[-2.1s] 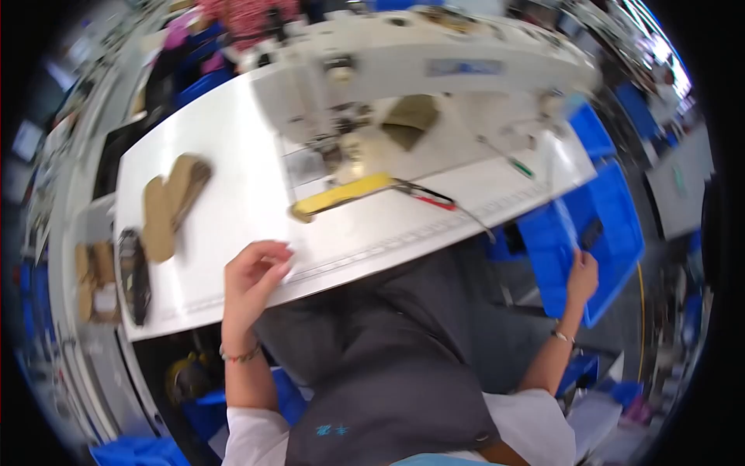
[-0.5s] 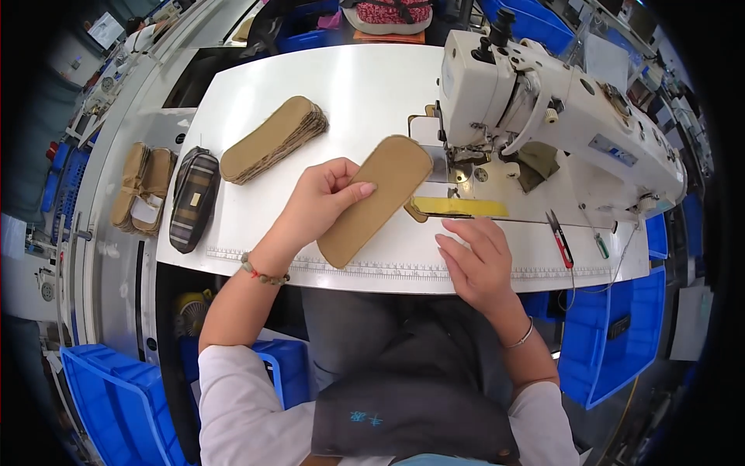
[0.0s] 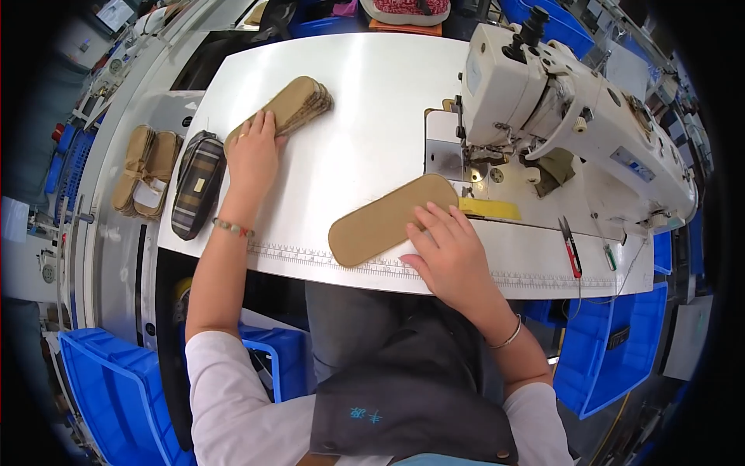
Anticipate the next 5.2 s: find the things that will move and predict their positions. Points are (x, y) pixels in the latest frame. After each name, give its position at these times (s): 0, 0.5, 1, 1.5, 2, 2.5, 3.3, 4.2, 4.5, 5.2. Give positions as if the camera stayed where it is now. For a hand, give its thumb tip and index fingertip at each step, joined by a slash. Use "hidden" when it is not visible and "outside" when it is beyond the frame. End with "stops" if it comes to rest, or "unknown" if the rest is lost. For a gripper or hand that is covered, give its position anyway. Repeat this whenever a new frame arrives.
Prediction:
tan oval fabric panel: (392, 219) (379, 214) (379, 214) (379, 214) (379, 214) (379, 214) (379, 214) (379, 214) (404, 198) (416, 214)
dark plaid zippered pouch: (198, 185) (208, 177) (215, 194) (377, 292) (381, 284) (385, 310) (398, 323) (400, 306) (370, 215) (373, 216)
left hand: (279, 138)/(266, 110) (217, 143)/(198, 136) (209, 180)/(203, 177) (392, 269)/(401, 262) (394, 269)/(388, 276) (382, 268)/(371, 290) (395, 295)/(376, 304) (396, 303)/(393, 281) (351, 169)/(355, 163) (386, 196)/(368, 147)
right hand: (405, 263)/(409, 227) (403, 268)/(405, 229) (398, 265)/(393, 224) (415, 277)/(408, 278) (404, 290)/(401, 288) (412, 302)/(409, 302) (392, 323)/(392, 314) (422, 276)/(419, 279) (382, 280)/(380, 231) (427, 260)/(427, 232)

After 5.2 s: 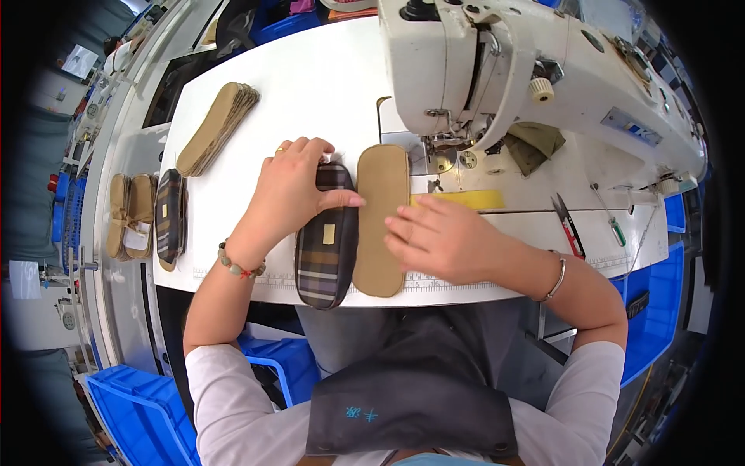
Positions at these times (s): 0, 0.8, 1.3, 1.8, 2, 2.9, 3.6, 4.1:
tan oval fabric panel: (381, 220) (406, 220) (405, 210) (408, 202) (407, 203) (427, 232) (429, 219) hidden
dark plaid zippered pouch: (326, 235) (370, 226) (374, 227) (377, 226) (377, 227) (393, 184) (398, 174) (419, 171)
left hand: (353, 202)/(326, 152) (384, 180)/(386, 169) (384, 176)/(383, 161) (385, 176)/(383, 163) (385, 176)/(383, 163) (405, 133)/(415, 113) (400, 111)/(399, 88) (392, 210)/(413, 180)
right hand: (406, 263)/(400, 234) (419, 258)/(415, 247) (423, 265)/(427, 256) (423, 264)/(434, 257) (423, 265)/(436, 260) (439, 214)/(440, 205) (438, 199)/(440, 191) (441, 188)/(443, 175)

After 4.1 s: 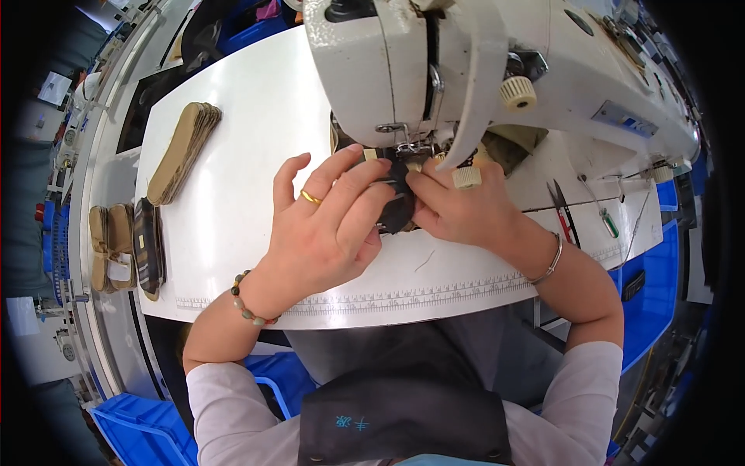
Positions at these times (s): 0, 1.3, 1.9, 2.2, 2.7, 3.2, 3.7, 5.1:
tan oval fabric panel: hidden (366, 218) (377, 229) (384, 238) hidden hidden hidden hidden
dark plaid zippered pouch: (389, 181) (372, 161) (369, 160) (367, 162) (369, 165) (370, 166) (385, 165) (385, 165)
left hand: (364, 225)/(382, 192) (341, 189)/(361, 170) (373, 225)/(388, 200) (385, 230)/(401, 206) (386, 240)/(398, 222) (385, 240)/(400, 220) (376, 197)/(393, 184) (373, 195)/(388, 187)
right hand: (415, 195)/(417, 181) (396, 231)/(375, 219) (423, 220)/(434, 223) (418, 233)/(428, 235) (425, 266)/(414, 247) (424, 269)/(421, 255) (418, 249)/(401, 231) (416, 231)/(393, 201)

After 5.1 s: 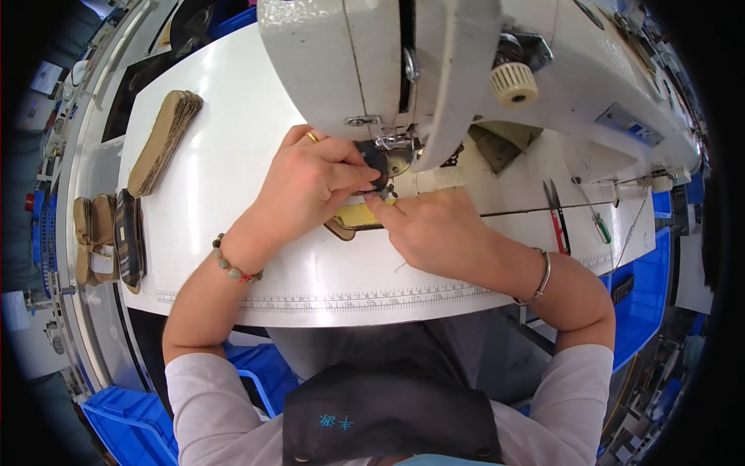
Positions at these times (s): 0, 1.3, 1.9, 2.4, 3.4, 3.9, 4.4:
tan oval fabric panel: hidden hidden (273, 110) (260, 133) (267, 115) (263, 120) hidden
dark plaid zippered pouch: (369, 157) (315, 107) (284, 140) (283, 161) (276, 149) (274, 151) (287, 124)
left hand: (355, 189)/(372, 180) (364, 161)/(369, 149) (362, 159)/(362, 150) (365, 153)/(365, 133) (371, 150)/(356, 149) (372, 149)/(352, 149) (371, 160)/(353, 150)
right hand: (400, 227)/(376, 195) (416, 195)/(390, 167) (418, 194)/(393, 168) (411, 180)/(392, 161) (414, 191)/(391, 164) (415, 183)/(392, 158) (409, 181)/(389, 162)

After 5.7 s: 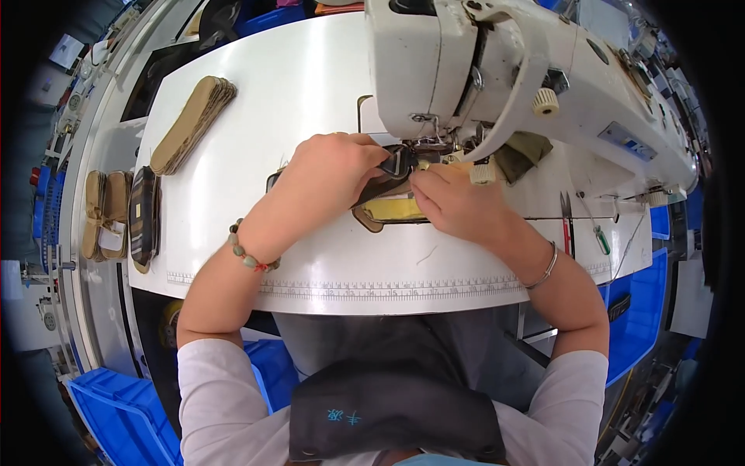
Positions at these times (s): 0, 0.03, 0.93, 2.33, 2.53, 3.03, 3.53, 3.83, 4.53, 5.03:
dark plaid zippered pouch: (372, 175) (371, 175) (307, 162) (309, 156) (310, 155) (309, 168) (301, 168) (288, 163) (288, 172) (334, 220)
left hand: (370, 177)/(380, 158) (368, 174)/(379, 158) (381, 182)/(389, 169) (374, 185)/(399, 169) (373, 184)/(398, 170) (385, 192)/(404, 177) (385, 173)/(404, 163) (381, 177)/(401, 172) (379, 175)/(399, 167) (384, 171)/(401, 162)
right hand: (423, 193)/(411, 178) (421, 195)/(409, 180) (424, 174)/(422, 162) (427, 203)/(420, 187) (429, 203)/(421, 190) (433, 202)/(431, 199) (420, 187)/(419, 180) (427, 200)/(416, 190) (423, 201)/(417, 192) (421, 192)/(412, 182)

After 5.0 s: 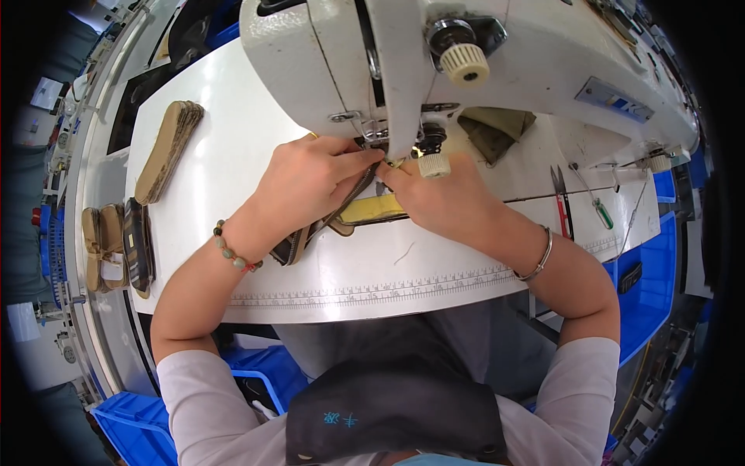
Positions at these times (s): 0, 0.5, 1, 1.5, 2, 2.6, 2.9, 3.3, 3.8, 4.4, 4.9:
dark plaid zippered pouch: (310, 227) (309, 233) (330, 233) (335, 220) (340, 231) (363, 232) (359, 227) (357, 233) (362, 235) (366, 231) (367, 196)
left hand: (354, 170)/(370, 159) (352, 176)/(372, 162) (356, 170)/(370, 153) (342, 171)/(345, 157) (351, 191)/(374, 178) (366, 184)/(384, 166) (362, 204)/(376, 187) (357, 223)/(376, 208) (359, 223)/(374, 210) (363, 232)/(382, 214) (361, 185)/(377, 166)
right hand: (396, 186)/(387, 176) (397, 186)/(388, 178) (389, 183)/(402, 181) (396, 197)/(395, 192) (398, 207)/(389, 196) (404, 193)/(406, 193) (400, 235)/(403, 233) (400, 247)/(400, 241) (405, 249)/(402, 241) (413, 255)/(392, 233) (408, 199)/(400, 188)

